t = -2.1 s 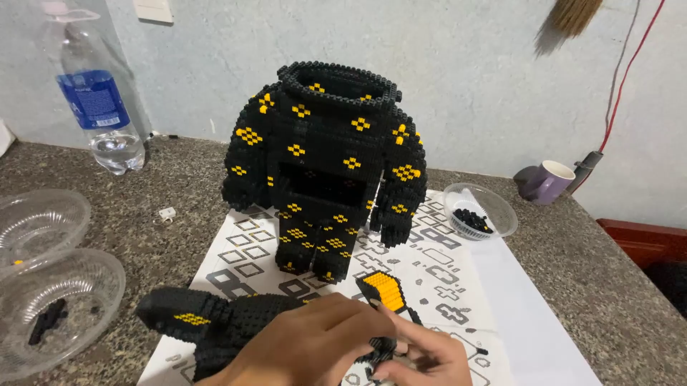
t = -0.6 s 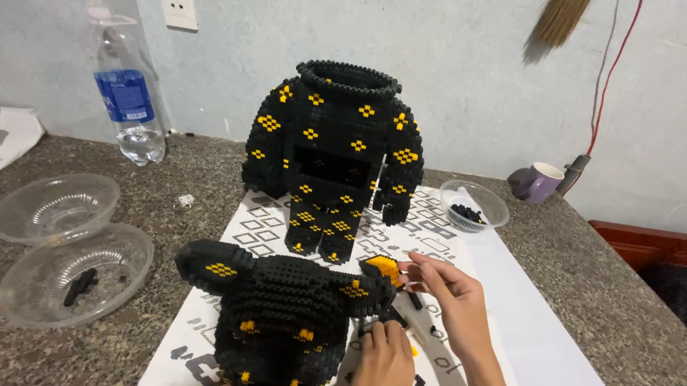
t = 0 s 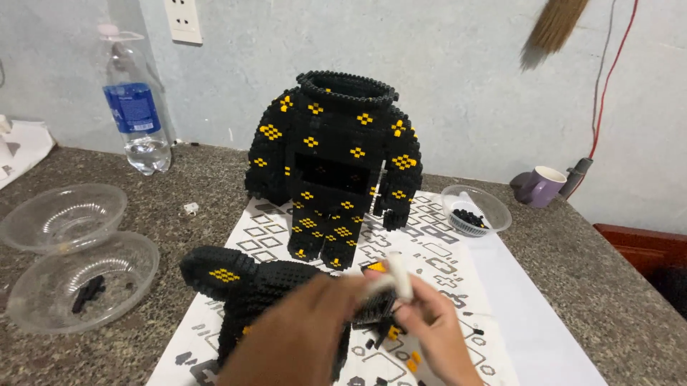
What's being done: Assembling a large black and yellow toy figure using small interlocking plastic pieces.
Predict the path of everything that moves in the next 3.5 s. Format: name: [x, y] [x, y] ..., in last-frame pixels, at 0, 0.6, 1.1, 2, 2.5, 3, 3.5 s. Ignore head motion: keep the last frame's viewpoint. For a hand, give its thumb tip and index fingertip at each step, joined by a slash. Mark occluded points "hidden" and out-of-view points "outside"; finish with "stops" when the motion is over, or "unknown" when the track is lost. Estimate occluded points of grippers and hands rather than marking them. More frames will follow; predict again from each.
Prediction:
black and yellow brick bear head: [274, 311] [292, 314] [292, 311] [287, 309] stops
small white plastic hammer: [391, 280] [382, 259] [376, 257] [371, 277] [371, 278] [374, 270] [375, 268]
left hand: [333, 327]/[376, 277] [328, 280]/[363, 254] [324, 285]/[357, 253] [322, 312]/[357, 274] [321, 321]/[358, 278] [331, 301]/[360, 267] [333, 299]/[361, 265]
right hand: [391, 306]/[382, 270] [382, 306]/[378, 274] [381, 304]/[376, 273] [381, 307]/[383, 273] [382, 310]/[383, 275] stops

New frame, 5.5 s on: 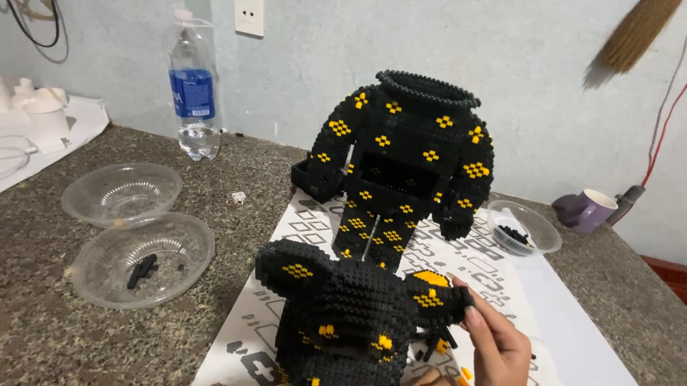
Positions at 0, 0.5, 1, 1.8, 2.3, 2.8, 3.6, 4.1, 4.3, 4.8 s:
black and yellow brick bear head: [346, 320] [345, 321] [343, 325] [342, 323] [348, 310] [362, 301] [347, 311] [396, 320] [410, 314] [396, 315]
right hand: [467, 311]/[461, 285] [469, 311]/[460, 287] [491, 309]/[464, 292] [456, 341]/[452, 340] [461, 297]/[454, 276] [456, 257]/[454, 249] [456, 302]/[468, 285] [465, 273]/[469, 249] [460, 272]/[467, 247] [464, 281]/[475, 259]

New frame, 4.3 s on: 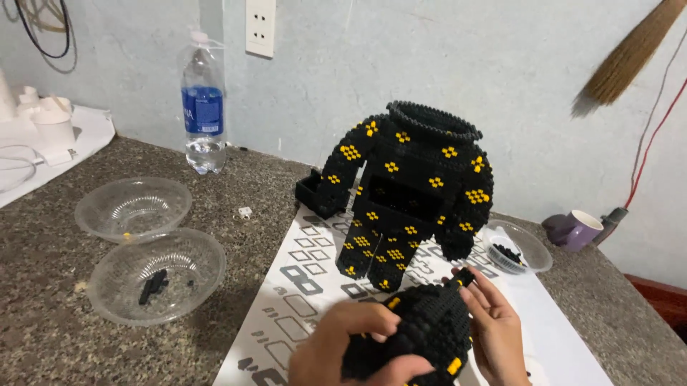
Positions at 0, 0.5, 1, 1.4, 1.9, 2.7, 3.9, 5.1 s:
black and yellow brick bear head: [421, 335] [407, 336] [366, 326] [360, 329] [350, 331] [345, 331] [340, 305] [338, 303]
left hand: [433, 351]/[392, 331] [389, 323]/[374, 299] [298, 277]/[300, 259] [294, 267]/[300, 246] [288, 273]/[283, 246] [283, 269]/[279, 244] [439, 314]/[428, 300] [436, 313]/[427, 299]
right hand: [463, 293]/[468, 269] [467, 301]/[476, 280] [457, 323]/[474, 294] [454, 337]/[469, 297] [497, 348]/[485, 335] outside/[438, 384] [466, 317]/[461, 296] [471, 316]/[468, 288]

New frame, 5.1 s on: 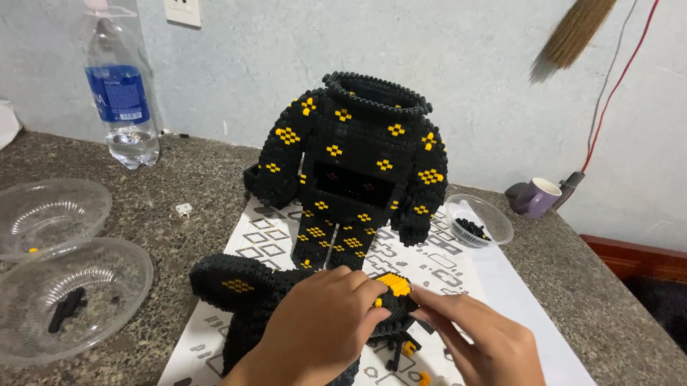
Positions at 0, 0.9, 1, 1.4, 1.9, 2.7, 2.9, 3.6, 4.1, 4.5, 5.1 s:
black and yellow brick bear head: [274, 316] [272, 317] [273, 318] [298, 334] [298, 343] [303, 337] [300, 335] [296, 332] [311, 344] [310, 335] [298, 342]
small white plastic hammer: hidden hidden hidden hidden hidden [417, 262] [411, 291] [411, 275] [410, 332] [409, 369] [409, 369]
left hand: [385, 315]/[376, 299] [386, 315]/[377, 301] [386, 315]/[378, 298] [411, 367]/[409, 357] [398, 381]/[373, 381] [369, 327]/[413, 287] [376, 330]/[421, 299] [376, 334]/[417, 294] [380, 372]/[399, 318] outside/[352, 373] [221, 281]/[221, 255]
right hand: [418, 320]/[413, 291] [416, 317]/[408, 292] [416, 316]/[409, 293] [418, 363]/[416, 290] [431, 342]/[415, 290] [408, 325]/[396, 291] [406, 326]/[398, 290] [405, 324]/[403, 284] [410, 296]/[407, 263] [402, 281]/[407, 250] [395, 360]/[426, 305]

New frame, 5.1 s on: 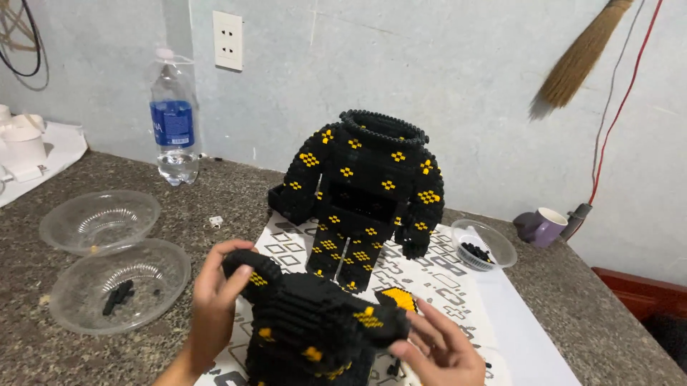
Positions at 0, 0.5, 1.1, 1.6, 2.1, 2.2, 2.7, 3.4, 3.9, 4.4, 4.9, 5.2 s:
black and yellow brick bear head: [309, 327] [307, 334] [332, 335] [343, 331] [341, 329] [341, 330] [319, 326] [323, 315] stops
left hand: [251, 269]/[252, 250] [253, 271]/[257, 251] [346, 377]/[346, 382] [410, 379]/[415, 384] [367, 367]/[396, 362] [366, 371]/[384, 375] [274, 278]/[256, 255] [282, 256]/[279, 237] [282, 260]/[273, 234] [285, 269]/[260, 244] [277, 258]/[255, 237] [277, 261]/[257, 235]
right hand: [389, 346]/[420, 304] [383, 360]/[414, 319] [392, 285]/[391, 261] [389, 274]/[379, 255] [394, 278]/[384, 259] [398, 281]/[390, 260] [411, 300]/[420, 277] [409, 298]/[419, 274] [408, 298]/[419, 272] [409, 296]/[419, 275] [409, 299]/[415, 278] [410, 301]/[413, 279]

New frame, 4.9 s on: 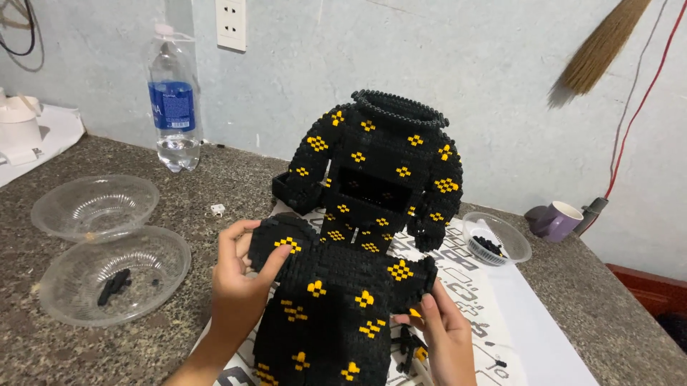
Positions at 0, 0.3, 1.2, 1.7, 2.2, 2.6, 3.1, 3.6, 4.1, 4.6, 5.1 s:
left hand: [285, 251]/[260, 227] [285, 253]/[262, 225] [288, 260]/[262, 229] [288, 259]/[269, 223] [287, 259]/[269, 222] [285, 257]/[267, 222] [286, 256]/[267, 221] [280, 256]/[265, 222] [289, 267]/[272, 233] [286, 267]/[272, 235] [285, 266]/[267, 240]
right hand: [427, 297]/[432, 275] [428, 299]/[430, 276] [429, 300]/[439, 283] [428, 299]/[434, 281] [429, 301]/[437, 282] [427, 300]/[427, 279] [427, 300]/[428, 278] [422, 301]/[421, 279] [428, 298]/[424, 280] [425, 299]/[422, 281] [442, 323]/[431, 324]

